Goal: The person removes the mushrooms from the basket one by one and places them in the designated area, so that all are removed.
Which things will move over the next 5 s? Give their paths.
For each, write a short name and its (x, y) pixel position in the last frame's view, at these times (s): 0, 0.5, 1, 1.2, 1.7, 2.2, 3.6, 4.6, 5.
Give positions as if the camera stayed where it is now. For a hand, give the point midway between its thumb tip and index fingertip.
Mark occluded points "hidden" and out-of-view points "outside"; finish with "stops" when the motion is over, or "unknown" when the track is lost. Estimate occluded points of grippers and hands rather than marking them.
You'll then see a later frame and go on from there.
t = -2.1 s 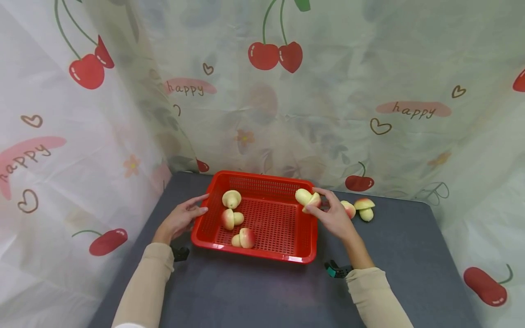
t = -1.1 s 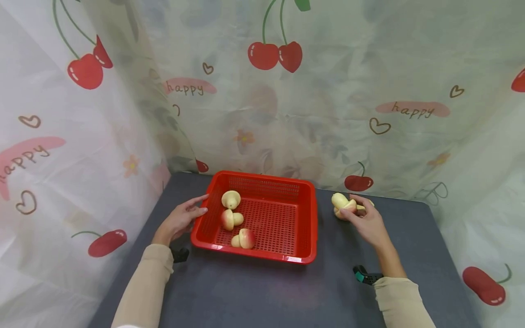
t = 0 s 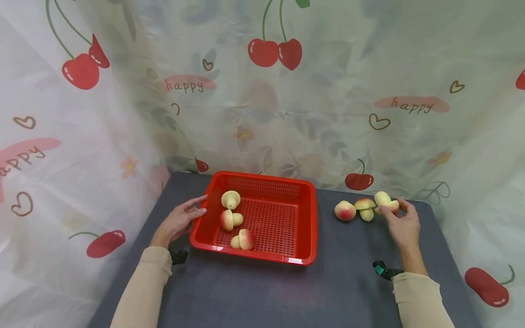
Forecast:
right hand: (386, 200) (390, 207) (389, 207) (388, 208) (385, 208) (385, 208) (356, 202) (331, 197) (321, 197)

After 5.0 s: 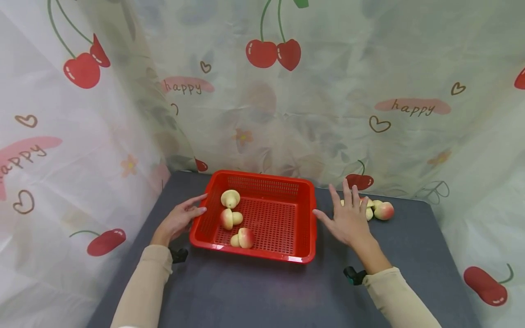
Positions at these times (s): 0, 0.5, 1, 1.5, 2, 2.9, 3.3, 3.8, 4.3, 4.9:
right hand: (321, 197) (308, 194) (289, 193) (275, 193) unknown

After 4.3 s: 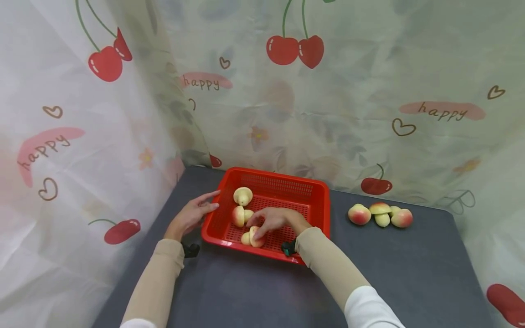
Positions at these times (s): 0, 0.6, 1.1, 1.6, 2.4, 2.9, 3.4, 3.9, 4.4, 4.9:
toy mushroom with red and cream cap: (253, 238) (254, 238) (258, 235) (264, 226) (274, 214) (293, 210) (312, 208) (333, 209) (360, 219) (388, 228)
right hand: (252, 229) (253, 231) (258, 227) (265, 219) (276, 208) (295, 204) (314, 203) (336, 205) (363, 215) (391, 223)

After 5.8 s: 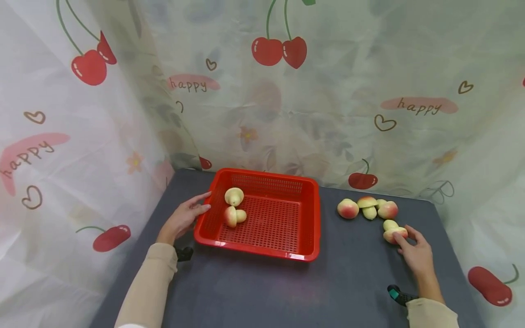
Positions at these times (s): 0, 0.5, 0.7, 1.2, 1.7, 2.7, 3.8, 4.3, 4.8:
toy mushroom with red and cream cap: (394, 232) (393, 231) (393, 231) (392, 231) (388, 230) hidden (383, 230) stops
right hand: (395, 226) (396, 223) (397, 223) (396, 222) (392, 218) (360, 207) unknown

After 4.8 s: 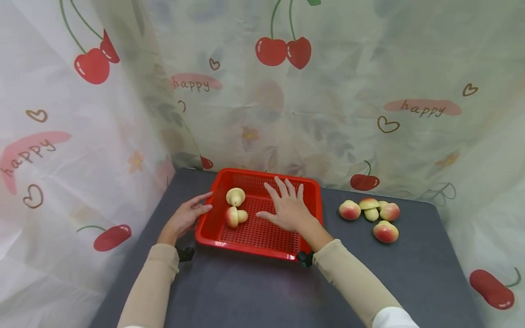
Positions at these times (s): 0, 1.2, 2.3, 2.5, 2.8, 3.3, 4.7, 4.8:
toy mushroom with red and cream cap: (235, 217) (235, 217) (242, 224) (244, 224) (242, 225) (244, 220) (276, 200) (280, 199)

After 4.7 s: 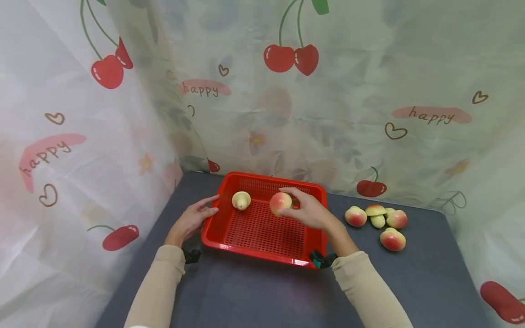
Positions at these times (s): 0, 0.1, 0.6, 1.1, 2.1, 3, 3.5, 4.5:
toy mushroom with red and cream cap: (281, 204) (285, 203) (310, 199) (332, 204) (357, 226) (357, 233) stops
right hand: (278, 200) (282, 199) (308, 194) (330, 198) (357, 220) (355, 227) (352, 227) (351, 216)

